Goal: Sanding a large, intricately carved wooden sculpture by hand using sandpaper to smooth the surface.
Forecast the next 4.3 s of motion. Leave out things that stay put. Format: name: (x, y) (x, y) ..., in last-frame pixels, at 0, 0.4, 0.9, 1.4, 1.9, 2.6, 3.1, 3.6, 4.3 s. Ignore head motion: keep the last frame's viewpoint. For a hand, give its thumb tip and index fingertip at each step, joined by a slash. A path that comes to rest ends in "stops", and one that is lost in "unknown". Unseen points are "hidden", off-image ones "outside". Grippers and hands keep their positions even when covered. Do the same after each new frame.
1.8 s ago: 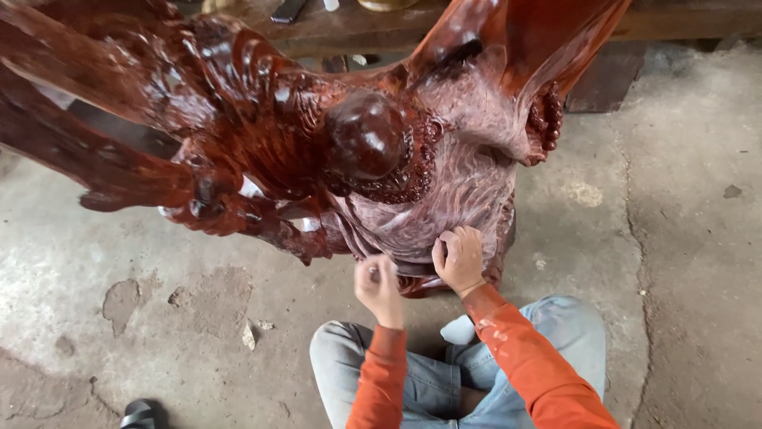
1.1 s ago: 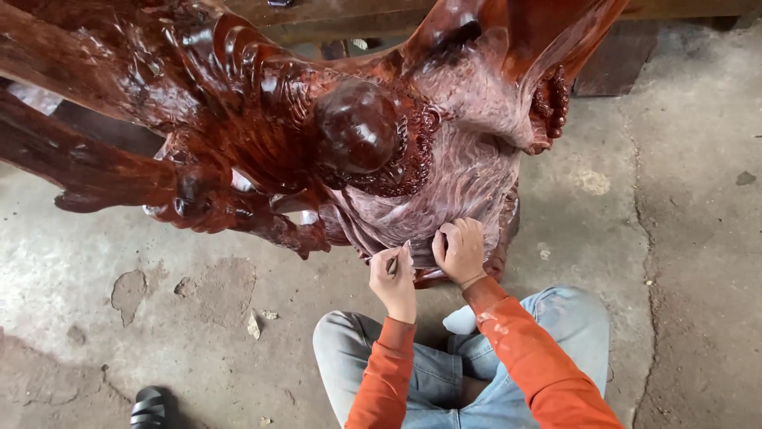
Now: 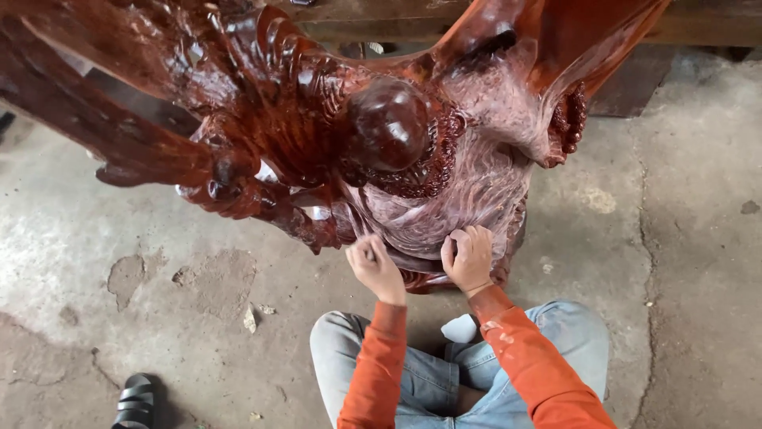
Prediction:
small folded piece of sandpaper: (364, 236) (363, 233) (363, 222) (361, 220) (357, 216) (352, 208) (368, 239) (394, 263) (378, 253)
left hand: (370, 233)/(377, 249) (366, 230)/(370, 250) (368, 222)/(367, 227) (380, 240)/(363, 220) (366, 235)/(358, 211) (362, 221)/(354, 204) (377, 261)/(369, 238) (399, 276)/(400, 254) (387, 269)/(380, 247)

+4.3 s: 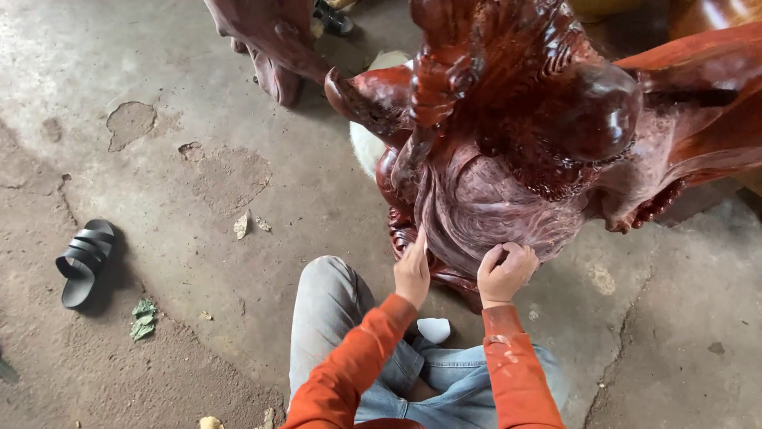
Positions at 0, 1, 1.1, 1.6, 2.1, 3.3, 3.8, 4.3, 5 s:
small folded piece of sandpaper: (421, 230) (422, 224) (425, 202) (428, 195) (428, 207) (426, 251) (419, 203) (471, 327) (449, 333)
left hand: (420, 249)/(427, 225) (418, 243)/(429, 221) (419, 225)/(430, 202) (425, 214)/(434, 194) (425, 223)/(433, 206) (415, 260)/(436, 242) (420, 223)/(424, 200) (460, 338)/(478, 326) (444, 345)/(451, 320)
right hand: (499, 243)/(502, 246) (499, 242)/(502, 244) (500, 241)/(504, 243) (499, 240)/(504, 242) (500, 238)/(504, 240) (504, 239)/(507, 240) (504, 236)/(507, 238) (506, 251)/(507, 250) (457, 328)/(449, 321)

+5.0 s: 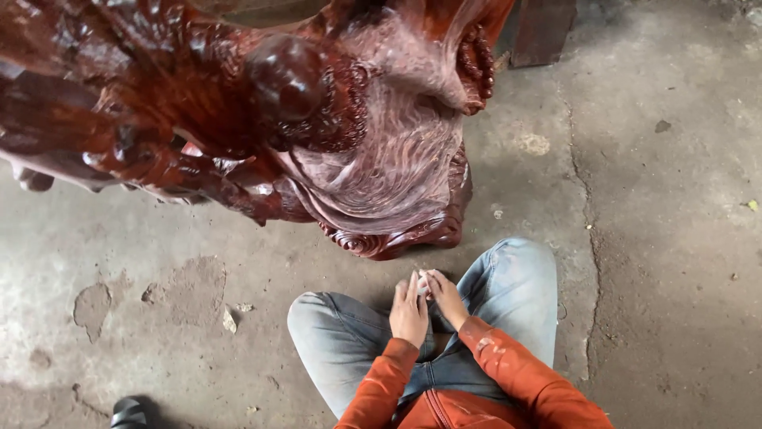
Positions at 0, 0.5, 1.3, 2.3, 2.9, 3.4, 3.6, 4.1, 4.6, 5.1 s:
small folded piece of sandpaper: (423, 285) (436, 273) (433, 275) (403, 203) (367, 163) (360, 168) (353, 177) (362, 163) (356, 176) (357, 183)
left hand: (423, 297)/(415, 273) (442, 228)/(449, 202) (384, 232)/(379, 208) (387, 223)/(397, 209) (377, 222)/(380, 213) (371, 221)/(377, 212) stops
right hand: (426, 276)/(421, 274) (436, 265)/(430, 269) (428, 271)/(426, 274) (395, 197)/(398, 195) (366, 149)/(368, 154) (354, 152)/(357, 153) (346, 159)/(351, 161) (358, 141)/(362, 145) (353, 154)/(356, 159) (349, 167)/(354, 169)

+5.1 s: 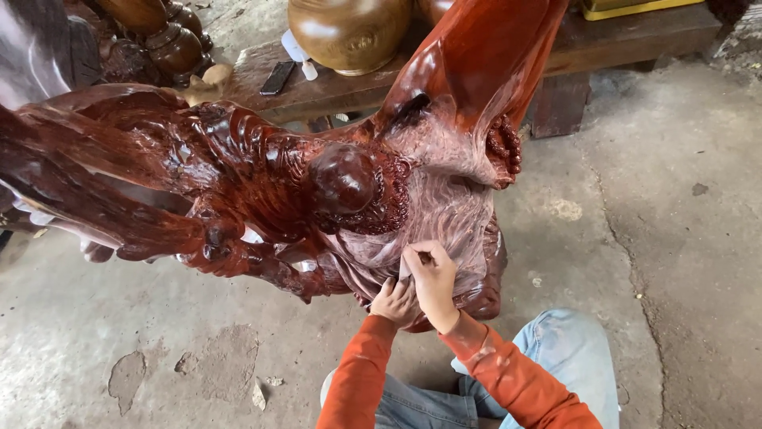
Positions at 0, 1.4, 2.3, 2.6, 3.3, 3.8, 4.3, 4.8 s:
right hand: (397, 251)/(401, 252) (399, 253)/(404, 257) (406, 258)/(407, 261) (408, 261)/(406, 260) (412, 237)/(410, 237) (401, 252)/(403, 249) (413, 243)/(412, 247) (401, 255)/(402, 254)

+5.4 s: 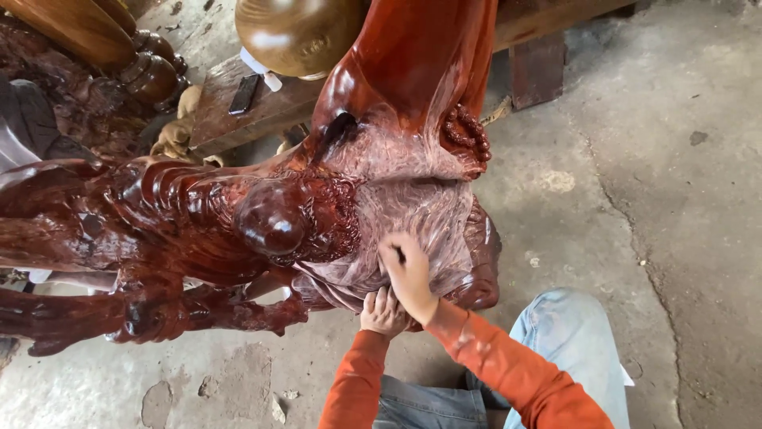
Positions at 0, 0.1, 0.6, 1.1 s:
small folded piece of sandpaper: (385, 257) (385, 259) (383, 241) (387, 254)
right hand: (380, 246)/(378, 246) (380, 248)/(378, 248) (383, 224)/(379, 225) (387, 238)/(383, 237)

